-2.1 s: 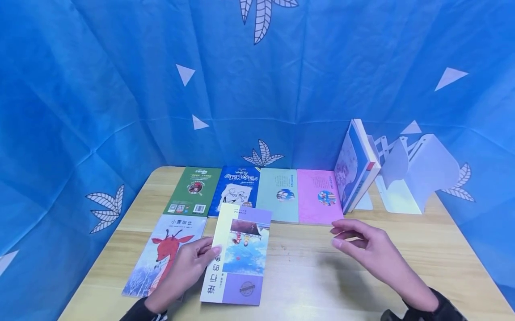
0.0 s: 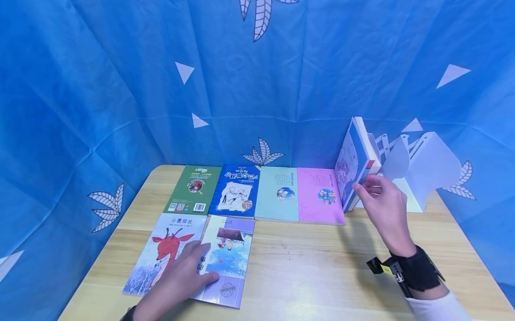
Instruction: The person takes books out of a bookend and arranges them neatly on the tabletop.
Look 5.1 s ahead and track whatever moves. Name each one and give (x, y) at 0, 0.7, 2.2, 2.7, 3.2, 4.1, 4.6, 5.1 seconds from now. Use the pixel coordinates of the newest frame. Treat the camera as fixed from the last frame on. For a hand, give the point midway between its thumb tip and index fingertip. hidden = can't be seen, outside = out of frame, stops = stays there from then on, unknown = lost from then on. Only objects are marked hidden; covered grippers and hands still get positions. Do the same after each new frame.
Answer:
light blue book with white border: (360, 162) (361, 163) (362, 171) (362, 173) (366, 182) (400, 176) (410, 175) hidden
left hand: (209, 261) (229, 275) (237, 278) (238, 278) (239, 269) (242, 245) (239, 242) (241, 239)
right hand: (356, 182) (358, 177) (363, 181) (363, 183) (373, 194) (422, 206) (446, 210) unknown

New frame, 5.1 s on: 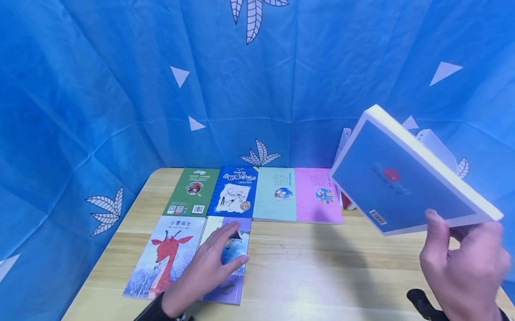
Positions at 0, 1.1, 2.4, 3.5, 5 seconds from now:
light blue book with white border: hidden (331, 216) (287, 233) (279, 272) (281, 274)
left hand: (239, 240) (262, 221) (248, 232) (249, 271) (256, 283)

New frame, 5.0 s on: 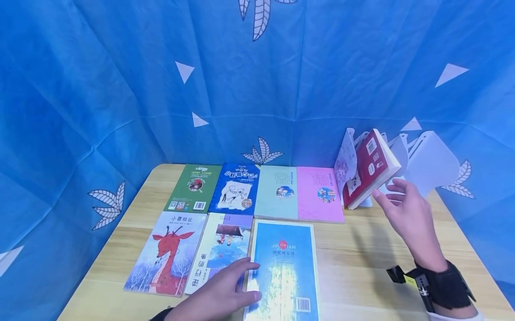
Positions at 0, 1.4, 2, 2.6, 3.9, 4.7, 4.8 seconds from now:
dark red book: (370, 169) (369, 168) (369, 168) (370, 169) (397, 177) (390, 191) (386, 195)
left hand: (257, 280) (277, 305) (275, 304) (275, 304) (281, 261) (289, 228) (292, 224)
right hand: (381, 185) (367, 169) (369, 172) (371, 175) (411, 189) (410, 197) (407, 199)

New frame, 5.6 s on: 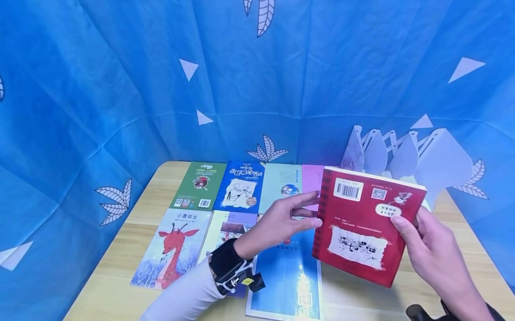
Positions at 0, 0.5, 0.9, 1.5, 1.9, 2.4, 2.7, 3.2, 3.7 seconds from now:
dark red book: (366, 225) (360, 233) (364, 238) (370, 243) (369, 246) (362, 258) (358, 264) (355, 267) (355, 268)
left hand: (315, 206) (320, 217) (325, 224) (333, 228) (333, 232) (332, 245) (329, 250) (319, 260) (317, 260)

